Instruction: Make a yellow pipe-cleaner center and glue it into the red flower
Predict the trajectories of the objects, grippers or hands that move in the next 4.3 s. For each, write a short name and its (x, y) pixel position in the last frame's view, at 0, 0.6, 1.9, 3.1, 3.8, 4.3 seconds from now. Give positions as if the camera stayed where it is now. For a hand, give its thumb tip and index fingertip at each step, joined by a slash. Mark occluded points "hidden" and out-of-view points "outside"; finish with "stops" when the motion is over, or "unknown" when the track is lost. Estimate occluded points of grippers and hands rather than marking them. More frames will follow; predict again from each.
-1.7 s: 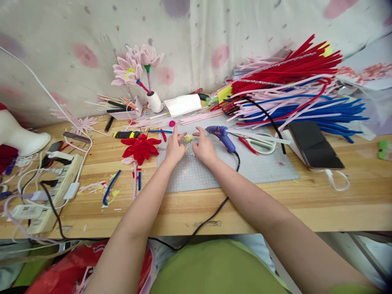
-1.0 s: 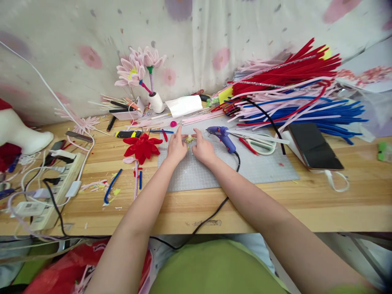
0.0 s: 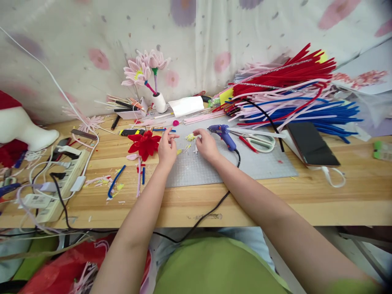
small sprig of white stamen threads: (195, 149) (195, 149) (195, 149) (195, 149) (184, 144) (171, 150)
left hand: (171, 140)/(172, 126) (174, 147)/(174, 140) (180, 137)/(179, 130) (182, 140)/(183, 139) (155, 139)/(176, 140) (168, 154)/(173, 148)
right hand: (199, 139)/(192, 133) (201, 145)/(199, 147) (201, 145)/(196, 142) (200, 146)/(196, 145) (184, 143)/(183, 143) (172, 148)/(170, 149)

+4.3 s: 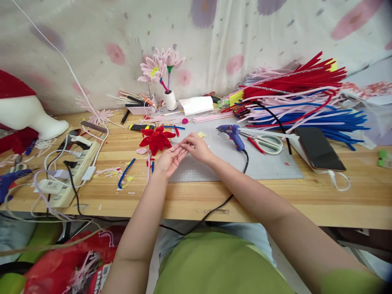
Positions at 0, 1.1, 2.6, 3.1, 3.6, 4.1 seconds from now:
small sprig of white stamen threads: (181, 145) (191, 145) (195, 144) stops
left hand: (179, 149)/(184, 143) (192, 148)/(192, 141) (193, 142)/(195, 141) (199, 142)/(198, 143) (199, 142)/(200, 143) (200, 143)/(201, 145)
right hand: (183, 143)/(180, 145) (200, 145)/(197, 144) (197, 142)/(199, 143) (197, 140)/(199, 142) (194, 138)/(196, 140) (194, 140)/(196, 140)

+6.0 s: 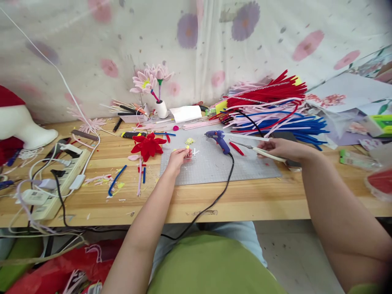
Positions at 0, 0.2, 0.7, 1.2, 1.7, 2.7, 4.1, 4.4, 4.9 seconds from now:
white-handled scissors: hidden (259, 160) (206, 152) (201, 151) (200, 151) (199, 154) (258, 150) (245, 141) (240, 141)
small sprig of white stamen threads: (187, 150) (188, 150) (184, 145) (186, 147) (184, 148) stops
left hand: (190, 149)/(191, 150) (190, 149)/(191, 150) (186, 146)/(187, 146) (186, 148)/(189, 147) (185, 147)/(186, 148) (182, 151)/(181, 153) (183, 145)/(182, 147) stops

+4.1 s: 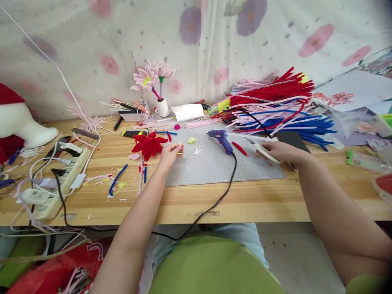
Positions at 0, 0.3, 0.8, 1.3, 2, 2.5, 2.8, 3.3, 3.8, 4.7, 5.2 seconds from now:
white-handled scissors: (262, 150) (248, 140) (243, 140) stops
small sprig of white stamen threads: (181, 146) (181, 146) (183, 146) (174, 142) (171, 144) (171, 145) (172, 145) (172, 143) (160, 141) (167, 142) (168, 143)
left hand: (185, 144)/(184, 146) (182, 144)/(183, 145) (185, 144)/(185, 146) (173, 140)/(174, 141) (172, 143)/(173, 143) (173, 143)/(173, 143) (174, 143)/(175, 144) (174, 142)/(174, 142) (160, 140)/(161, 139) (170, 142)/(171, 142) (170, 142)/(171, 142)
right hand: (253, 155)/(258, 155) (241, 140)/(244, 136) (230, 144)/(229, 134) (223, 146)/(231, 139) (191, 138)/(191, 134) (190, 140)/(189, 136) (188, 142)/(183, 136) (200, 151)/(188, 146) (187, 145)/(183, 133) (187, 143)/(190, 134) (192, 146)/(186, 138)

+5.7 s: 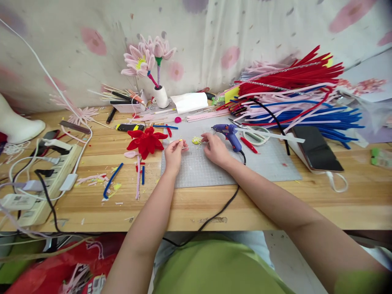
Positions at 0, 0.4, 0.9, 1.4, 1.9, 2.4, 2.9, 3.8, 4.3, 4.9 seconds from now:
small sprig of white stamen threads: (181, 142) (187, 139) (188, 140) (190, 140) (190, 141) (188, 141) (196, 135) (196, 138) (193, 135) (196, 141)
left hand: (184, 139)/(185, 141) (191, 137)/(191, 140) (192, 138)/(192, 141) (193, 139)/(194, 141) (194, 140)/(194, 142) (191, 139)/(191, 141) (198, 135)/(199, 136) (200, 137)/(201, 138) (196, 133)/(197, 135) (203, 141)/(203, 144)
right hand: (209, 147)/(201, 137) (209, 147)/(200, 137) (210, 146)/(202, 137) (210, 146)/(202, 137) (206, 142)/(202, 137) (204, 145)/(202, 138) (207, 147)/(204, 138) (212, 145)/(206, 136) (213, 145)/(207, 136) (198, 140)/(200, 133)

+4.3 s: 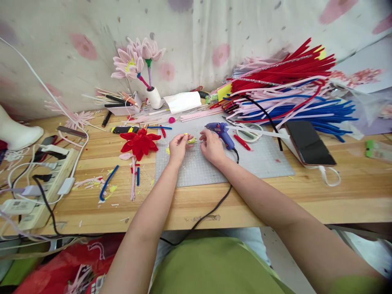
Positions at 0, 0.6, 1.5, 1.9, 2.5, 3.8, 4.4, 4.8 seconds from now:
small sprig of white stamen threads: (185, 136) (188, 142) (174, 143) (184, 142) (184, 148) (182, 146) stops
left hand: (188, 133)/(189, 135) (194, 141)/(194, 144) (178, 139)/(176, 140) (184, 137)/(187, 146) (193, 144)/(188, 148) (185, 145)/(189, 147) (187, 143)/(188, 147) (183, 143)/(185, 146)
right hand: (206, 144)/(199, 135) (189, 140)/(192, 133) (193, 134)/(197, 133) (192, 136)/(195, 136) (190, 154)/(189, 157) (187, 143)/(191, 135) (188, 142)/(193, 135) (190, 141)/(196, 133)

